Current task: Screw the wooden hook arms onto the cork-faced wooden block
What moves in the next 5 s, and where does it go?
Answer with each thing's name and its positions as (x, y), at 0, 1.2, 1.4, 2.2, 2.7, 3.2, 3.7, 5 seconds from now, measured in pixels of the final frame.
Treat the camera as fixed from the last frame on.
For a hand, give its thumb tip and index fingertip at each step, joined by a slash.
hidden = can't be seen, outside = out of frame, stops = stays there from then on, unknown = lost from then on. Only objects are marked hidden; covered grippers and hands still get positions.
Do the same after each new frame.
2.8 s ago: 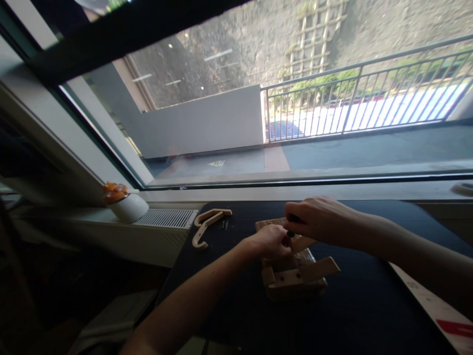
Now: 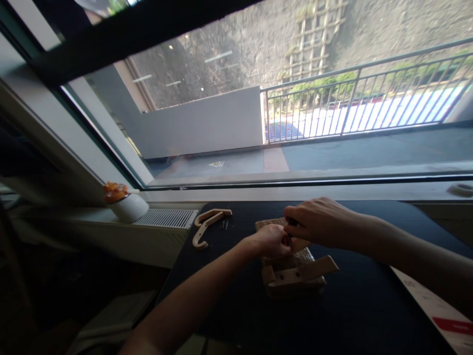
black-handled screwdriver: (291, 224) (294, 232) (293, 230) (291, 232) (285, 232) (283, 227) (284, 226) (288, 230)
right hand: (287, 227)/(295, 227) (295, 227)/(300, 233) (295, 222)/(300, 230) (290, 227)/(295, 229) (285, 231)/(288, 232) (280, 230)/(286, 231) (281, 224)/(289, 228) (286, 224)/(293, 228)

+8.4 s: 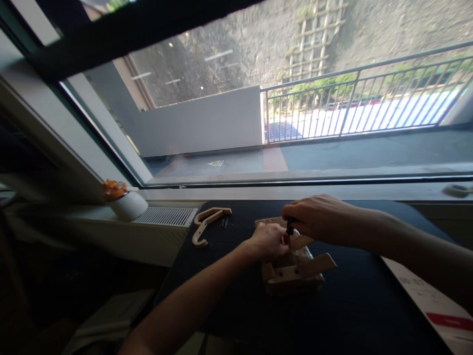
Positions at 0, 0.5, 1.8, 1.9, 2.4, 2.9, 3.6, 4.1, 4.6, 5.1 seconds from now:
right hand: (293, 224)/(294, 227) (289, 226)/(288, 226) (289, 226)/(289, 225) (288, 224)/(289, 224) (286, 227)/(289, 227) (286, 226)/(292, 230) (284, 224)/(294, 226) (283, 220)/(292, 223) (290, 218)/(294, 223) (285, 225)/(288, 224)

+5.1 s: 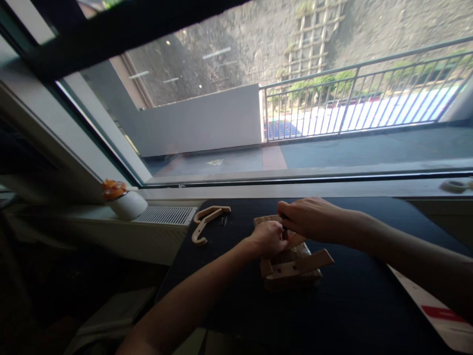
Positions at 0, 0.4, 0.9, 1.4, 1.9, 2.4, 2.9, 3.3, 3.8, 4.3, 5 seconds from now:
black-handled screwdriver: (285, 225) (285, 224) (286, 224) (287, 224) (288, 224) (288, 223) (288, 223) (287, 225) (295, 227) stops
right hand: (283, 221)/(286, 221) (283, 221)/(284, 221) (286, 220)/(287, 220) (289, 219)/(290, 221) (290, 221)/(292, 224) (292, 221)/(291, 223) (289, 218)/(290, 223) (286, 216)/(293, 221) (293, 217)/(303, 226) (293, 216)/(304, 224) (290, 217)/(300, 226)

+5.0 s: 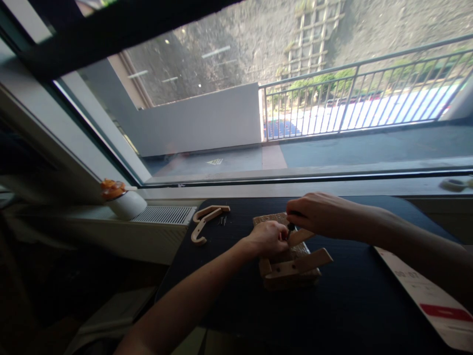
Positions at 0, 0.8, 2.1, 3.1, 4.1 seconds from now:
right hand: (289, 217)/(299, 225) (289, 217)/(299, 225) (287, 218)/(294, 226) (285, 218)/(288, 223) (291, 221)/(301, 228)

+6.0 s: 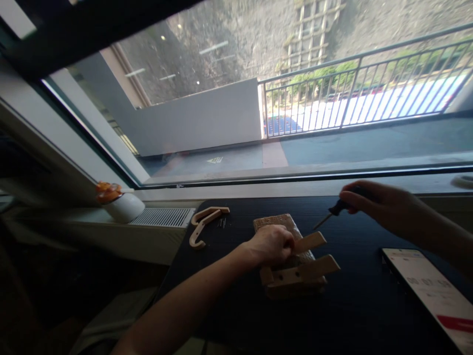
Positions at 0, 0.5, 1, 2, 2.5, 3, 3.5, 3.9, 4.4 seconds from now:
black-handled screwdriver: (338, 207) (328, 220) stops
wooden hook arm: (302, 246) (279, 246) (277, 247) (278, 249) (279, 248) (280, 248) (279, 243) (280, 246) (278, 250)
left hand: (292, 250)/(296, 253) (267, 258)/(268, 232) (266, 256)/(268, 246) (265, 262)/(268, 252) (267, 261)/(268, 253) (266, 262)/(267, 253) (267, 256)/(268, 248) (265, 258)/(266, 252) (267, 263)/(268, 255)
right hand: (338, 192)/(336, 199) (289, 242)/(286, 244) (293, 242)/(295, 250) (294, 241)/(292, 251) (297, 240)/(292, 249) (298, 235)/(295, 245) (297, 233)/(296, 242) (297, 237)/(296, 246) (293, 242)/(295, 252)

